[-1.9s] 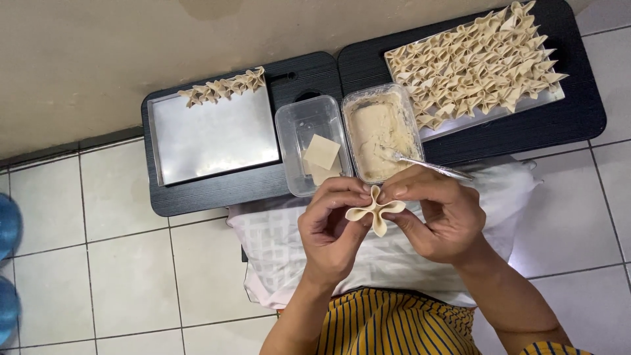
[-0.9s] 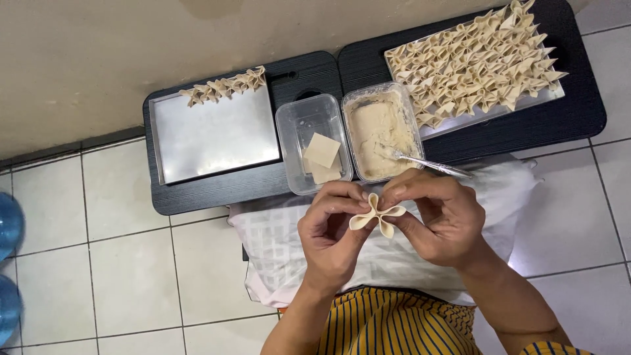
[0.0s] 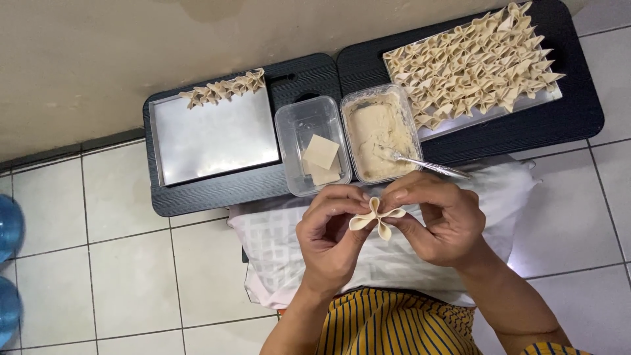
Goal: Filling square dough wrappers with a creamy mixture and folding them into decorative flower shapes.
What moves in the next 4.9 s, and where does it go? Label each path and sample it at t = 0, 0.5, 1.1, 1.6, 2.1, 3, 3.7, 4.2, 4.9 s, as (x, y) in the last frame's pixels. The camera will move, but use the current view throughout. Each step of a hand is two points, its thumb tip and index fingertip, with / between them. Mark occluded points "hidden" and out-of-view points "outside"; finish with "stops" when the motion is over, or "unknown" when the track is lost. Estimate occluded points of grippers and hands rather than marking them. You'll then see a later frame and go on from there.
flower-shaped dumpling: (377, 217) (376, 215) (375, 219) (358, 209) (335, 181) (294, 58) (324, 24) (326, 31) (167, 75)
left hand: (377, 216)/(371, 209) (378, 218)/(371, 213) (378, 221)/(371, 214) (352, 207)/(353, 202) (321, 185)/(322, 163) (342, 181)/(350, 173) (388, 191)/(395, 184) (381, 191)/(389, 185) (353, 171)/(354, 165)
right hand: (383, 214)/(394, 198) (381, 213)/(391, 200) (381, 213)/(392, 200) (397, 219)/(372, 177) (352, 175)/(350, 174) (318, 62)/(318, 63) (338, 28)/(342, 27) (339, 42)/(341, 29) (425, 120)/(424, 112)

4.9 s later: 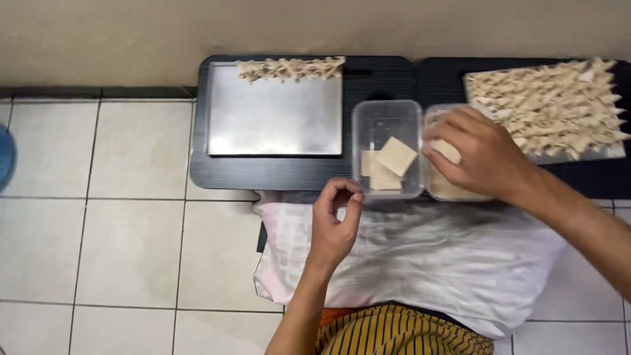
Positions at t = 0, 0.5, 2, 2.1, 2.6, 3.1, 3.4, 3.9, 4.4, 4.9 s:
square dough wrapper: (396, 156) (331, 149) (331, 138) (338, 139) (347, 141) stops
metal fork: hidden (419, 164) (410, 172) (417, 173) (421, 165) (424, 165) (432, 162) (434, 159) (439, 160) (454, 151)
left hand: (359, 198)/(360, 192) (342, 158)/(317, 133) (318, 138)/(321, 127) (325, 139)/(328, 127) (330, 139)/(337, 127) (329, 139)/(336, 127) (330, 139)/(335, 126) (328, 139)/(335, 121) (328, 139)/(335, 122) (328, 139)/(340, 125)
right hand: (431, 148)/(430, 140) (446, 185)/(445, 171) (433, 191)/(431, 177) (434, 190)/(432, 175) (436, 166)/(433, 165) (436, 164)/(427, 163) (448, 155)/(434, 158) (451, 153)/(433, 157) (465, 152)/(445, 155) (488, 144)/(465, 145)

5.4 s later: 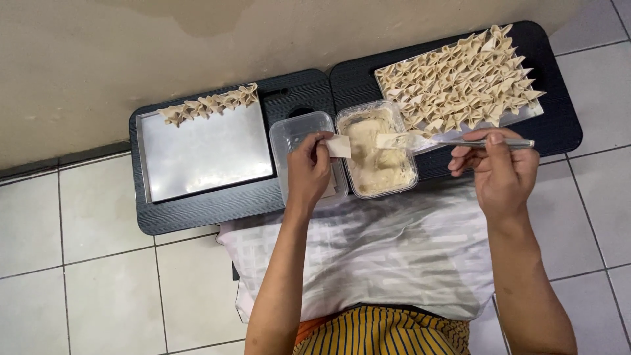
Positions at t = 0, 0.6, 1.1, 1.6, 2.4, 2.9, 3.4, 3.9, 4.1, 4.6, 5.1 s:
square dough wrapper: (337, 146) (343, 143) (357, 162) (350, 161) (352, 162) (352, 162) (347, 163) (354, 169) (351, 168) (362, 174) (354, 167)
metal fork: (458, 143) (441, 145) (430, 154) (443, 174) (424, 199) (429, 202) (436, 193) (437, 201) (441, 201) (435, 200) (441, 201)
left hand: (323, 145)/(333, 137) (330, 145)/(335, 131) (341, 166)/(329, 135) (339, 173)/(324, 140) (345, 177)/(349, 165) (346, 178)/(347, 163) (339, 180)/(344, 166) (340, 177)/(353, 172) (339, 179)/(352, 176) (349, 183)/(361, 185) (341, 178)/(356, 193)
right hand: (491, 136)/(469, 137) (476, 142)/(458, 136) (467, 154)/(449, 151) (463, 183)/(457, 174) (447, 214)/(436, 203) (437, 220)/(432, 207) (447, 206)/(441, 190) (448, 216)/(439, 205) (452, 214)/(445, 207) (448, 216)/(443, 209) (448, 213)/(435, 204)

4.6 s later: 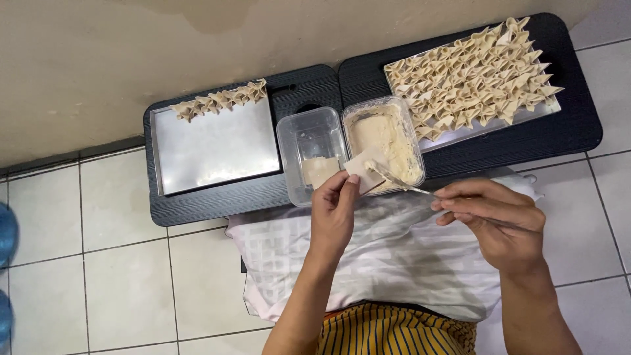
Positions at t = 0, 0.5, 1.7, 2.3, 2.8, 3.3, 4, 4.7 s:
metal fork: (441, 198) (447, 200) (455, 208) (445, 204) (455, 204) (451, 195) (448, 205) (463, 205)
left hand: (354, 180)/(366, 182) (345, 175)/(360, 190) (344, 182)/(363, 182) (352, 178)/(369, 180) (352, 185)/(368, 185) (353, 183)/(359, 204) (353, 184)/(367, 184) (351, 183)/(364, 180)
right hand: (453, 215)/(448, 208) (454, 212)/(440, 202) (464, 225)/(456, 200) (454, 221)/(446, 206) (463, 219)/(448, 206) (469, 208)/(458, 195) (454, 224)/(448, 211) (471, 218)/(459, 201)

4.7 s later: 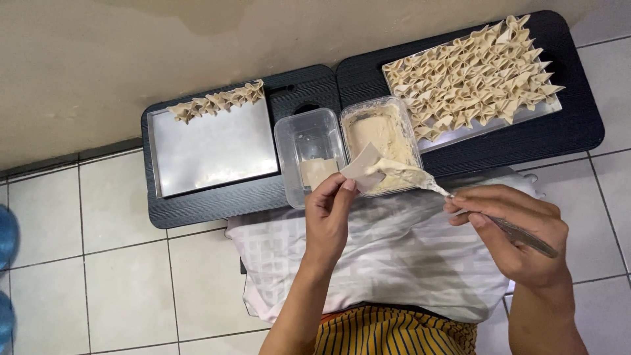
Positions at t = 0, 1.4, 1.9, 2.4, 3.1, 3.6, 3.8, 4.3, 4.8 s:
square dough wrapper: (363, 169) (362, 170) (356, 167) (369, 169) (380, 169) (372, 171) (368, 178) (363, 175) (358, 172)
left hand: (351, 184)/(364, 181) (350, 181)/(369, 176) (347, 181)/(365, 176) (355, 180)/(367, 172) (360, 180)/(366, 164) (349, 182)/(358, 168) (354, 180)/(373, 181) (344, 177)/(365, 181) (343, 179)/(368, 177)
right hand: (474, 219)/(461, 202) (464, 219)/(454, 200) (452, 222)/(449, 212) (466, 216)/(464, 201) (467, 224)/(454, 206) (481, 223)/(459, 209) (470, 227)/(452, 217) (479, 215)/(464, 197) (478, 217)/(472, 204)

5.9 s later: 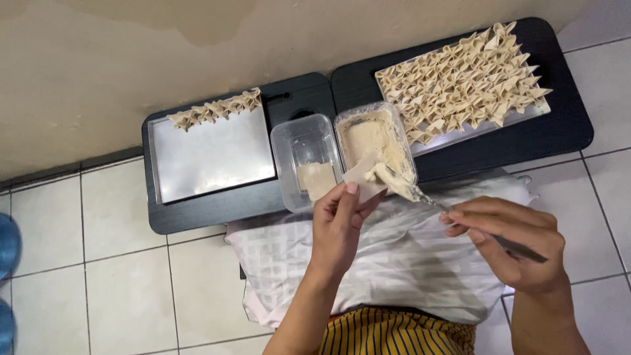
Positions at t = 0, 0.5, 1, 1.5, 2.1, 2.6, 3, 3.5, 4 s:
left hand: (353, 186)/(372, 181) (342, 181)/(363, 178) (343, 185)/(368, 183) (354, 192)/(358, 221) (359, 190)/(380, 186) (353, 191)/(372, 186) (349, 186)/(369, 197) (348, 186)/(360, 201) (349, 188)/(372, 188)
right hand: (473, 231)/(461, 217) (476, 229)/(468, 211) (469, 225)/(464, 215) (476, 225)/(473, 218) (464, 230)/(462, 223) (470, 243)/(464, 229) (466, 236)/(461, 225) (460, 242)/(456, 229) (462, 228)/(457, 212)

